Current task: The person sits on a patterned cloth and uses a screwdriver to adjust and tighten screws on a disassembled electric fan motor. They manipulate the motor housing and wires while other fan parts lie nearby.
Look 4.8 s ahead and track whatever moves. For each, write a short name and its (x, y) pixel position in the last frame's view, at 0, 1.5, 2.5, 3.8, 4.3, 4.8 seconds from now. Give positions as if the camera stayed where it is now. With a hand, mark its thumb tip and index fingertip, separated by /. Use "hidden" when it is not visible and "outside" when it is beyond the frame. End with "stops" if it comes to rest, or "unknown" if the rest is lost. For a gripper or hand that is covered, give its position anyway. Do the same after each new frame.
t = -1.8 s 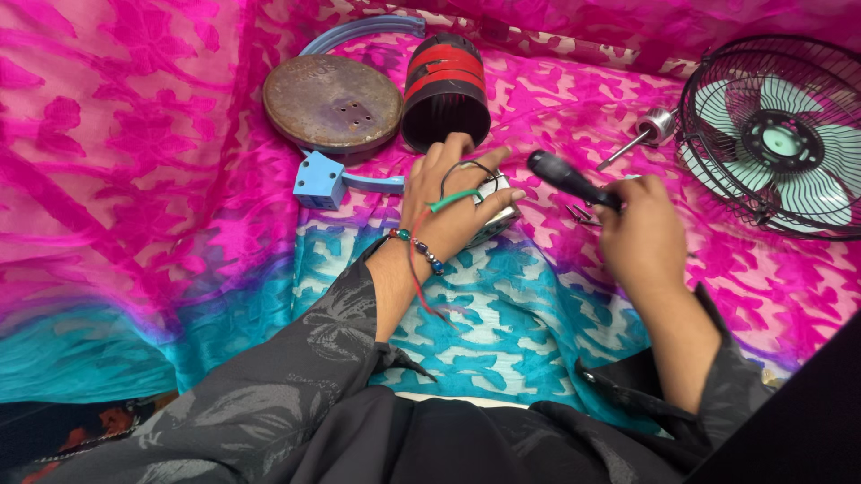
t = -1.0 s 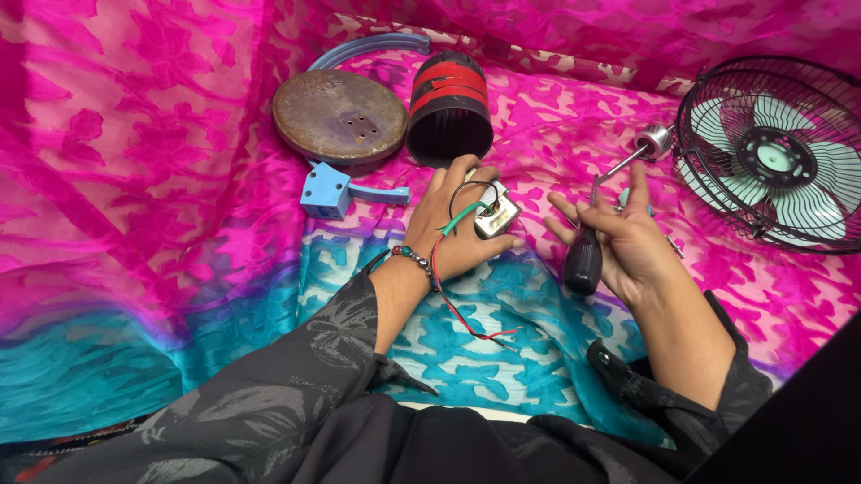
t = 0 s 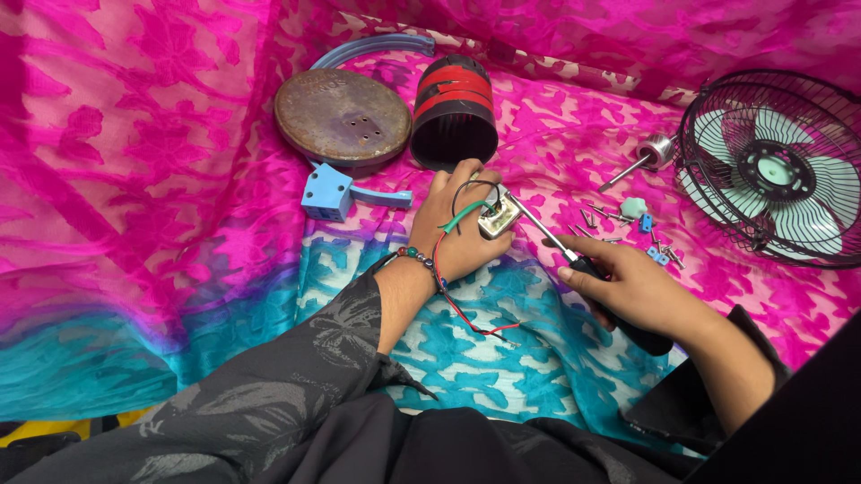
black-handled screwdriver: (585, 268) (599, 269) (586, 246) (593, 264) stops
left hand: (507, 238)/(499, 185) (506, 234)/(498, 206) (520, 253)/(471, 150) (506, 236)/(500, 164) (509, 248)/(501, 185) (504, 257)/(505, 196)
right hand: (560, 276)/(558, 239) (571, 260)/(588, 277) (578, 262)/(586, 230) (600, 217)/(610, 222) (525, 211)/(530, 207) (512, 219)/(521, 214)

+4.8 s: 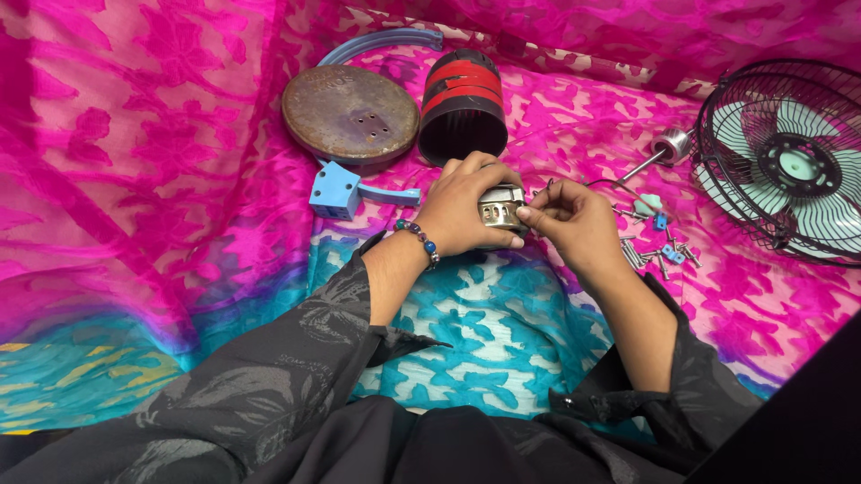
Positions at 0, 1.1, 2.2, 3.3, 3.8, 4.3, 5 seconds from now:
metal fan motor with wires: (498, 208) (502, 212) (509, 215) (515, 213) (518, 209) (533, 209) (504, 204)
long silver screw: hidden hidden (648, 200) (539, 232) (609, 235) (677, 238) (644, 198)
left hand: (515, 248)/(516, 186) (521, 214)/(515, 174) (535, 211)/(532, 148) (523, 246)/(533, 204) (520, 248)/(536, 202) (543, 262)/(546, 200) (650, 210)/(655, 183)
right hand: (523, 209)/(532, 204) (682, 251)/(680, 245) (655, 213)/(647, 200) (522, 230)/(535, 236) (528, 237)/(528, 240) (677, 249)/(674, 255) (671, 181)/(629, 148)

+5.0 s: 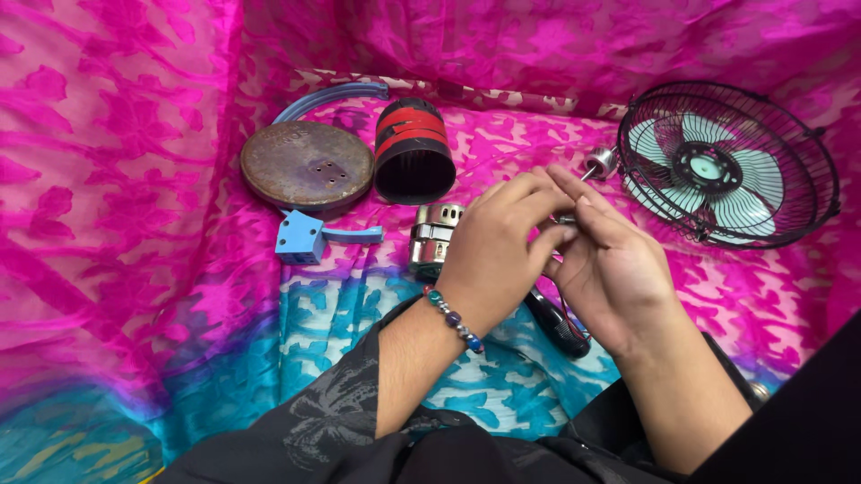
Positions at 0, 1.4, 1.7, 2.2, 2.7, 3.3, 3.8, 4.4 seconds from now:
metal fan motor with wires: (437, 239) (437, 239) (437, 239) (437, 239) (474, 256) (483, 250) (481, 247) (484, 254)
long silver screw: (566, 219) hidden (494, 261) (506, 262) (511, 279) (511, 266) (506, 262) hidden
left hand: (570, 229)/(570, 205) (489, 218)/(489, 236) (494, 248)/(484, 269) (511, 261)/(516, 250) (488, 207)/(484, 210) (497, 203)/(492, 209) (497, 207)/(490, 216) (497, 208)/(489, 216)
right hand: (587, 201)/(548, 177) (508, 238)/(509, 241) (503, 262)/(507, 257) (515, 263)/(517, 262) (522, 281)/(519, 277) (513, 274)/(520, 268) (514, 267)/(517, 263) (515, 265)/(524, 264)

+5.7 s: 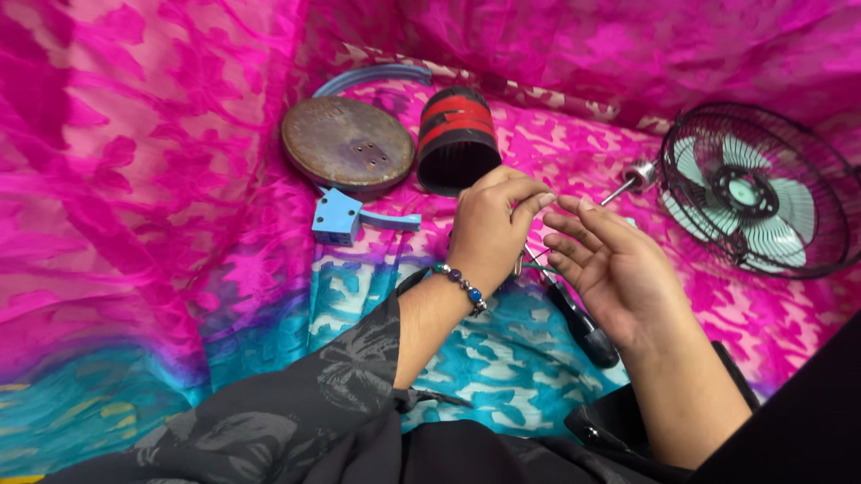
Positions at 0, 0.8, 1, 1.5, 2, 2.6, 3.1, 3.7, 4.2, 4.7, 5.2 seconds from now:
metal fan motor with wires: (517, 262) (517, 262) (504, 240) (501, 244) (500, 242) (498, 240) (499, 243) stops
left hand: (547, 195)/(546, 190) (515, 177)/(504, 173) (515, 258)/(519, 180) (509, 253)/(499, 221) (514, 252)/(499, 220) (515, 252)/(499, 218) (515, 250)/(503, 222) stops
right hand: (587, 211)/(560, 204) (564, 189)/(562, 182) (539, 213)/(537, 206) (524, 218)/(524, 213) (515, 218)/(519, 213) (517, 223)/(521, 219) (512, 220)/(516, 214) (520, 226)/(520, 214) (519, 220)/(517, 213) stops

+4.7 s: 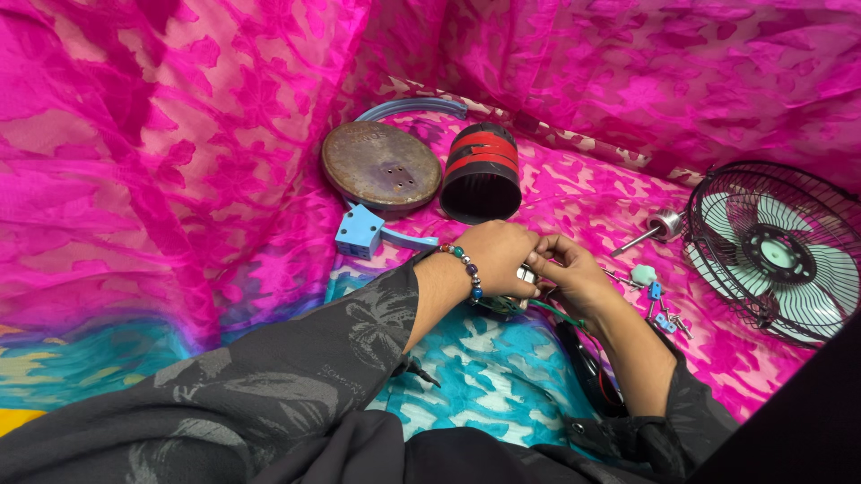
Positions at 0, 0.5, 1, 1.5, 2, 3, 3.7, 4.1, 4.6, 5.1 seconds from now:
black-handled screwdriver: (573, 346) (573, 346) (573, 346) (573, 346) (573, 346) (573, 346) (573, 346) (574, 341) (574, 336) (617, 316)
metal fan motor with wires: (518, 280) (519, 278) (520, 275) (522, 280) (517, 278) (519, 275) (519, 274) (518, 265) (517, 256) (512, 252)
left hand: (532, 292)/(527, 257) (533, 293)/(526, 255) (534, 295)/(529, 254) (533, 299)/(535, 255) (530, 298)/(531, 254) (533, 294)/(531, 252) (534, 297)/(532, 253) (536, 283)/(538, 230) (539, 269)/(535, 251) (530, 245)/(521, 232)
right hand: (534, 252)/(534, 251) (538, 254)/(536, 252) (543, 261)/(540, 251) (531, 266)/(542, 257) (527, 260)/(537, 255) (534, 269)/(540, 258) (534, 265)/(538, 255) (553, 251)/(547, 249) (558, 324)/(575, 299) (611, 291)/(621, 283)

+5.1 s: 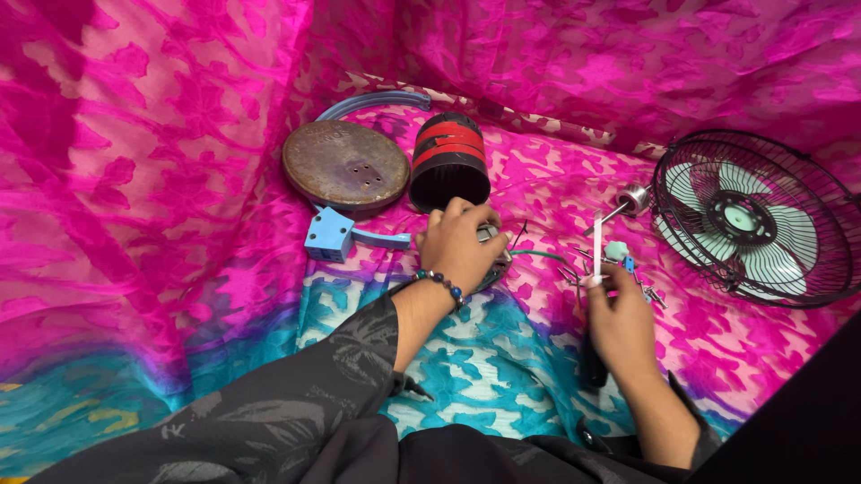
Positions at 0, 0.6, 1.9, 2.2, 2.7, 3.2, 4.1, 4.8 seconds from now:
black-handled screwdriver: (596, 304) (758, 257) (540, 307) (551, 318) (566, 333) (554, 328) (552, 340) (559, 320)
left hand: (506, 240)/(496, 227) (508, 239)/(491, 224) (495, 218)/(495, 216) (495, 216)/(493, 216) (495, 220)/(497, 217) (495, 219)/(497, 214) (515, 236)/(501, 229) (512, 234)/(497, 230)
right hand: (588, 277)/(597, 268) (737, 264)/(778, 240) (537, 310)/(535, 281) (535, 329)/(553, 301) (550, 324)/(545, 301) (535, 317)/(531, 297) (562, 317)/(525, 321) (556, 319)/(560, 328)

